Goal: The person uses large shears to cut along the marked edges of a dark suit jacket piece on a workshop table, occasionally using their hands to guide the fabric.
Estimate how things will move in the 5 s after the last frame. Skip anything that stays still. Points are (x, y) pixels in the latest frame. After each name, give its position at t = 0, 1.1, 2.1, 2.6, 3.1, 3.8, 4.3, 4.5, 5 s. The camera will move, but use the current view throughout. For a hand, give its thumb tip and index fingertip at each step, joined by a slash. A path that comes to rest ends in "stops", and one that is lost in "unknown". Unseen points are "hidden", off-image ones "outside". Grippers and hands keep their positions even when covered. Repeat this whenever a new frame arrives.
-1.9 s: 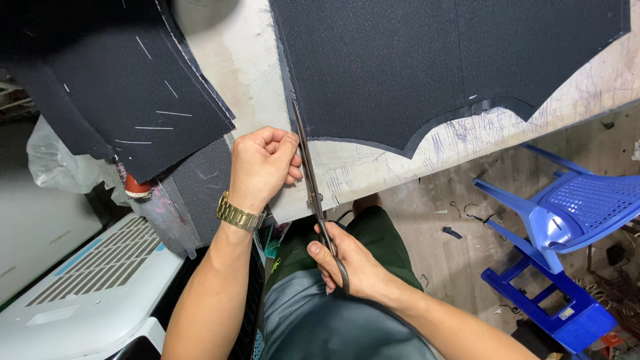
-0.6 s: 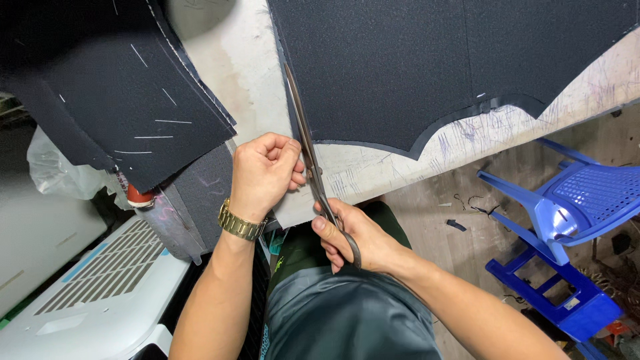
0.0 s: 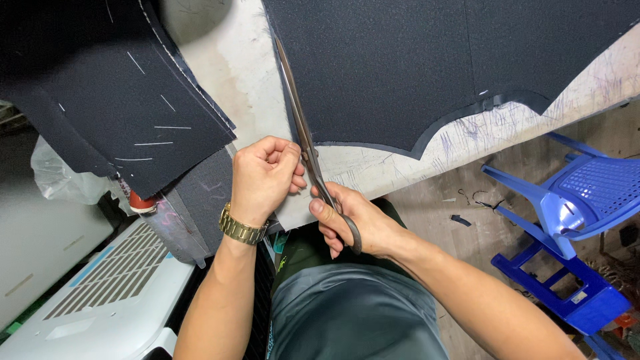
large metal tailor's shears: (309, 152) (306, 134) (309, 133) (312, 134) (312, 127) (427, 180) (493, 201) (487, 207) (545, 205)
thin dark fabric strip: (290, 112) (284, 109) (260, 112) (260, 113) (262, 113) (309, 170) hidden hidden hidden
left hand: (293, 147)/(301, 155) (293, 148)/(300, 156) (269, 156)/(275, 160) (270, 156)/(276, 160) (272, 157)/(277, 161) (335, 210)/(344, 217) (400, 200)/(400, 205) (360, 184)/(368, 184) (368, 176)/(373, 174)
right hand: (311, 201)/(307, 209) (314, 185)/(313, 201) (318, 182)/(315, 196) (321, 183)/(319, 198) (322, 173)/(321, 193) (431, 236)/(434, 235) (508, 256)/(521, 256) (506, 263)/(525, 260) (559, 257)/(582, 262)

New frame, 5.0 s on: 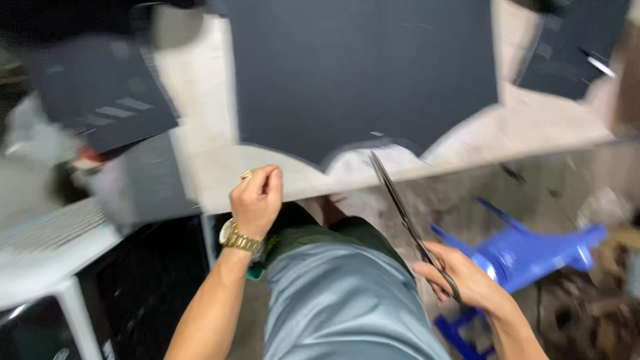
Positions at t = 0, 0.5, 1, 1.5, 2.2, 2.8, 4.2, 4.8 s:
large metal tailor's shears: (410, 225) (439, 237) (400, 231) (385, 214) (384, 210) (384, 209) (389, 197) (391, 193)
left hand: (275, 172)/(279, 171) (376, 181)/(379, 180) (398, 101)/(396, 105) (400, 81)/(398, 84) stops
right hand: (412, 268)/(429, 275) (436, 275)/(427, 271) (392, 262)/(374, 260) (365, 229)/(356, 230) (362, 221)/(353, 229) (360, 224)/(354, 231) (362, 207)/(357, 215) (361, 202)/(360, 208)

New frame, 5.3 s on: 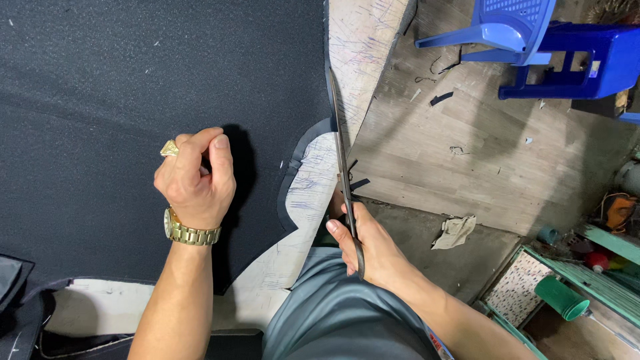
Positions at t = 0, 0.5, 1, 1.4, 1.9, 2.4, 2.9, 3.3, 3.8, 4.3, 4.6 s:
large metal tailor's shears: (344, 175) (340, 168) (336, 161) (335, 161) (332, 152) (330, 141) (329, 134) (327, 127) (326, 116) (323, 115) (321, 107)
right hand: (330, 224)/(339, 216) (322, 216)/(334, 209) (318, 209)/(328, 202) (316, 209)/(325, 204) (310, 201)/(322, 197) (303, 189)/(318, 187) (301, 185)/(314, 183) (298, 179)/(311, 179) (292, 167)/(309, 168) (289, 167)/(302, 168) (287, 157)/(301, 160)

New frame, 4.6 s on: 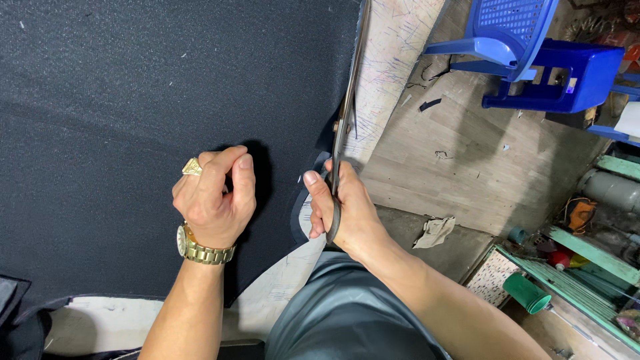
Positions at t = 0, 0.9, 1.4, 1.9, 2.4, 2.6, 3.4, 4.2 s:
large metal tailor's shears: (342, 126) (469, 125) (574, 50) (467, 19) (391, 211) (390, 216) (371, 233) (367, 226)
left hand: (242, 154)/(246, 149) (257, 156)/(256, 153) (450, 154)/(452, 131) (428, 149)/(422, 141) (336, 270)/(333, 263) (332, 282)/(330, 275) (313, 267)/(317, 256) (300, 259)/(311, 255)
right hand: (309, 176)/(317, 176) (428, 152)/(419, 168) (524, 97)/(514, 89) (478, 99)/(462, 78) (442, 220)/(429, 204) (441, 230)/(435, 213) (422, 248)/(431, 222) (413, 247)/(414, 222)

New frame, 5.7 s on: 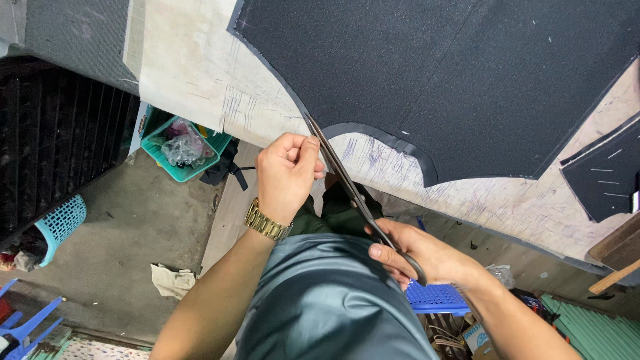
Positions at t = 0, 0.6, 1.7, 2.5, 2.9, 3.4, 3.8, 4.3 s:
large metal tailor's shears: (357, 200) (360, 194) (357, 183) (355, 178) (353, 171) (354, 169) (349, 157) (349, 155)
left hand: (311, 141)/(318, 152) (310, 141)/(318, 152) (303, 122)/(310, 129) stops
right hand: (369, 250)/(373, 254) (372, 241)/(376, 246) (373, 228)/(384, 240) (370, 224)/(379, 232) (367, 221)/(377, 230) (368, 218)/(376, 226) (366, 206)/(376, 216) (369, 202)/(382, 211)

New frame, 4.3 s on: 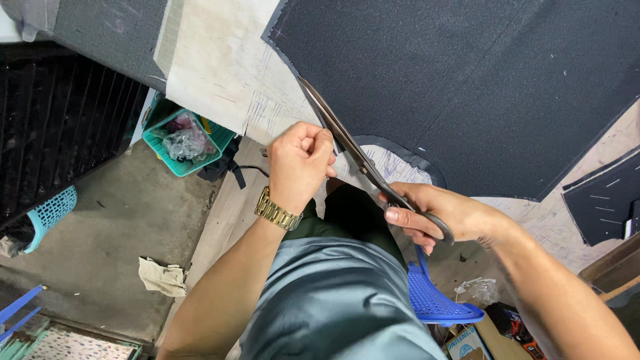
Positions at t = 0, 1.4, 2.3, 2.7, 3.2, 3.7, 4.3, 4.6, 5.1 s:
large metal tailor's shears: (367, 167) (361, 148) (384, 172) (454, 175) (481, 282) (461, 275) (452, 269) (448, 267) (447, 266)
left hand: (325, 135)/(330, 143) (324, 135)/(330, 143) (233, 174)/(229, 163) (249, 140)/(214, 116) (331, 173)/(338, 169) (420, 217)/(421, 217) (443, 210)/(435, 211) (441, 209)/(437, 212) (444, 209)/(442, 219)
right hand: (384, 215)/(395, 223) (378, 195)/(400, 207) (403, 228)/(415, 236) (454, 232)/(462, 235) (476, 328)/(465, 320) (466, 323)/(458, 322) (454, 312)/(445, 306) (449, 310)/(439, 299) (444, 309)/(439, 297)

